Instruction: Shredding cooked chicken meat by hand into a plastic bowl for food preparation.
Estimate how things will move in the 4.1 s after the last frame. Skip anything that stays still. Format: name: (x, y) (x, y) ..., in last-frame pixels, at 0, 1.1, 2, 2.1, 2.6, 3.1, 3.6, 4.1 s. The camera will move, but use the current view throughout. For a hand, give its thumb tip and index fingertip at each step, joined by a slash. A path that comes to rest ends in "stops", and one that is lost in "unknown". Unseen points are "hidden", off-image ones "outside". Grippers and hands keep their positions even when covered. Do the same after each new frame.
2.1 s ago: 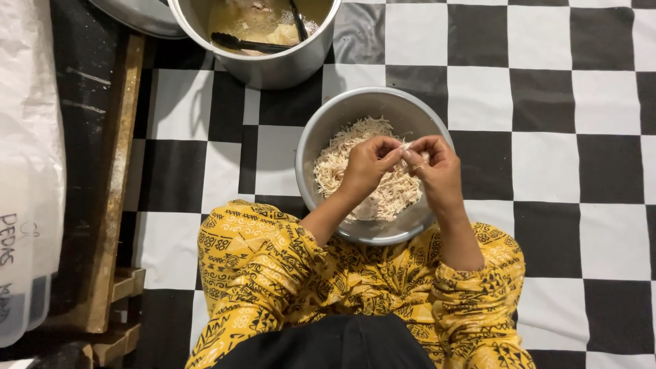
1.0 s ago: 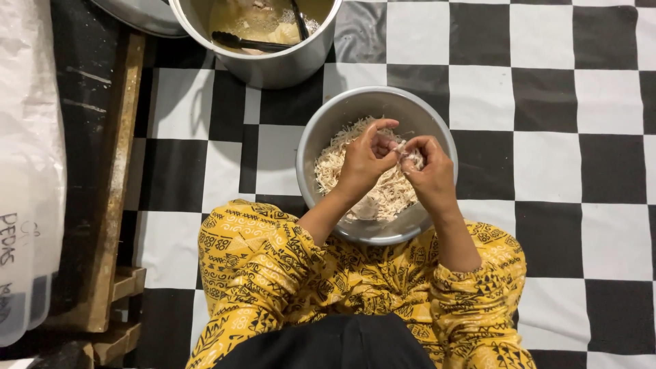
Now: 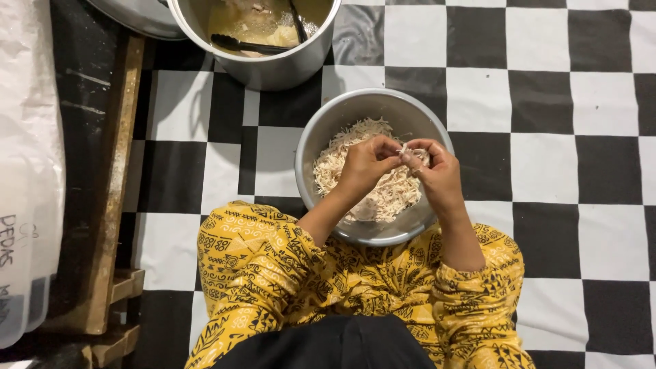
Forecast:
small piece of cooked chicken: (410, 153) (402, 156) (408, 154) (409, 154) (405, 160) (401, 150) (395, 149) (396, 148)
left hand: (405, 161)/(402, 149) (399, 159)/(397, 154) (401, 156)/(400, 152) (402, 158)/(402, 154) (411, 173)/(405, 151) (403, 155)/(401, 136) (400, 157)/(399, 140) (404, 158)/(394, 123)
right hand: (400, 159)/(406, 147) (402, 159)/(397, 143) (397, 161)/(402, 147) (398, 160)/(403, 142) (418, 146)/(412, 139) (407, 152)/(416, 136) (403, 157)/(412, 141) (402, 156)/(411, 145)

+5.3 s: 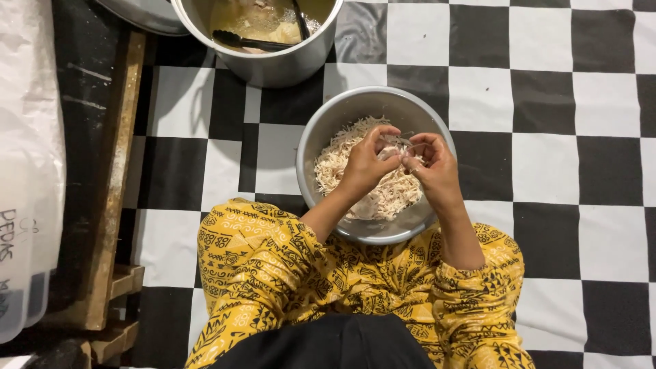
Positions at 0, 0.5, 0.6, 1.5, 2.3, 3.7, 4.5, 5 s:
small piece of cooked chicken: (395, 151) (392, 151) (395, 150) (386, 139) (390, 145) (399, 145) (394, 152) (393, 141)
left hand: (402, 161)/(400, 132) (401, 156)/(393, 127) (397, 155)/(394, 129) (388, 137)/(389, 122) (396, 154)/(385, 119) (402, 154)/(393, 122) (394, 161)/(394, 127) (393, 150)/(386, 122)
right hand: (403, 160)/(414, 139) (412, 153)/(411, 144) (400, 156)/(406, 145) (415, 150)/(423, 139) (416, 152)/(416, 143) (411, 152)/(413, 143) (406, 159)/(410, 141) (414, 147)/(416, 134)

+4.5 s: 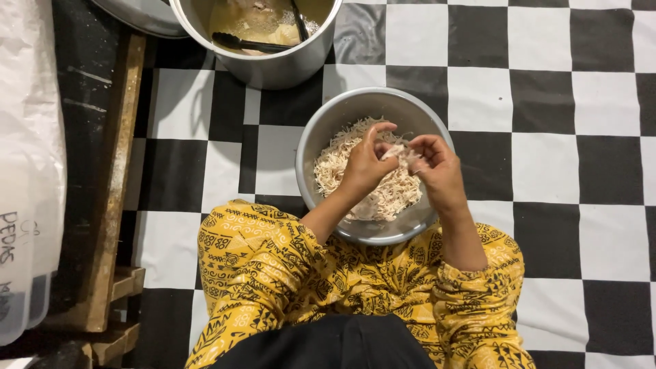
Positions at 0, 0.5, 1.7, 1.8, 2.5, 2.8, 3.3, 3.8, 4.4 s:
small piece of cooked chicken: (397, 153) (396, 142) (407, 156) (408, 159) (414, 156) (410, 159) (413, 160) stops
left hand: (397, 162)/(397, 128) (396, 151)/(389, 123) (403, 165)/(386, 117) (408, 166)/(392, 119) (408, 165)/(396, 119) (409, 161)/(404, 126) (413, 169)/(403, 124) (412, 171)/(398, 122) (410, 168)/(396, 120)
right hand: (408, 160)/(413, 142) (417, 148)/(418, 135) (412, 166)/(415, 156) (413, 167)/(415, 155) (418, 164)/(433, 145) (414, 177)/(425, 154) (430, 162)/(432, 153) (438, 165)/(433, 156) (422, 173)/(425, 160)

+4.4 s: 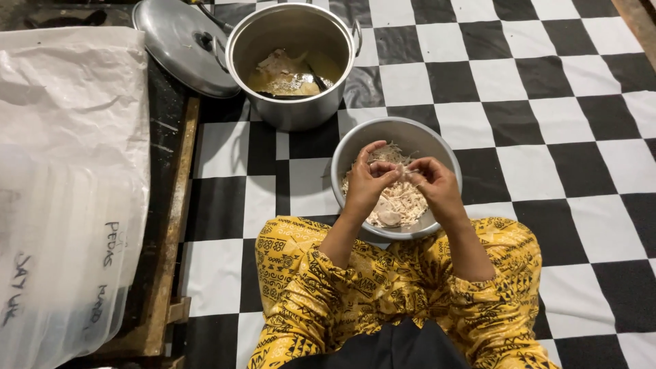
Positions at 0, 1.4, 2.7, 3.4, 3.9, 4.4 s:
large chunk of cooked chicken breast: (388, 215) (388, 215) (388, 215) (388, 215) (388, 215) (357, 189)
left hand: (399, 175)/(382, 142) (399, 179)/(387, 143) (398, 176)/(395, 171) (373, 195)/(378, 196) (360, 193)/(363, 200) (339, 174)/(346, 168)
right hand: (409, 180)/(409, 170) (406, 181)/(406, 171) (414, 166)/(421, 156) (406, 187)/(403, 184) (389, 179)/(387, 174) (353, 222)/(357, 197)

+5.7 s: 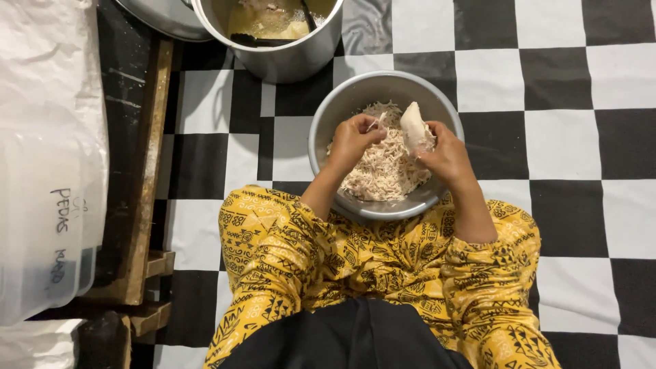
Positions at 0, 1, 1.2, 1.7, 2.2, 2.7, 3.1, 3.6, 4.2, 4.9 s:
large chunk of cooked chicken breast: (415, 129) (392, 131) (387, 129) (394, 134) (415, 131) (396, 144) (407, 152) (406, 144) (405, 139) (398, 140)
left hand: (385, 134)/(381, 125) (372, 145)/(369, 140) (383, 128)/(371, 126) (381, 150)/(381, 124) (372, 123)/(370, 113) (390, 148)/(388, 129) (381, 143)/(383, 127) (390, 145)/(389, 132) (396, 144)/(395, 139) (395, 148)/(389, 129)
right hand: (411, 156)/(423, 129) (398, 153)/(404, 126) (392, 148)/(398, 127) (389, 142)/(408, 116) (395, 140)/(409, 119) (388, 149)/(389, 127) (414, 141)/(418, 123) (416, 142)/(421, 122) (406, 148)/(409, 130) (404, 150)/(413, 121)

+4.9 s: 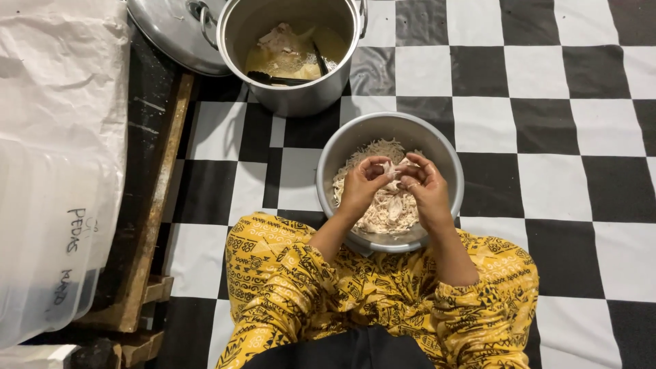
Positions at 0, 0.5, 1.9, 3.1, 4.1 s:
left hand: (395, 178)/(390, 160) (393, 177)/(392, 157) (388, 178)/(376, 142) stops
right hand: (404, 180)/(412, 154) (412, 172)/(416, 157) (405, 175)/(406, 173) stops

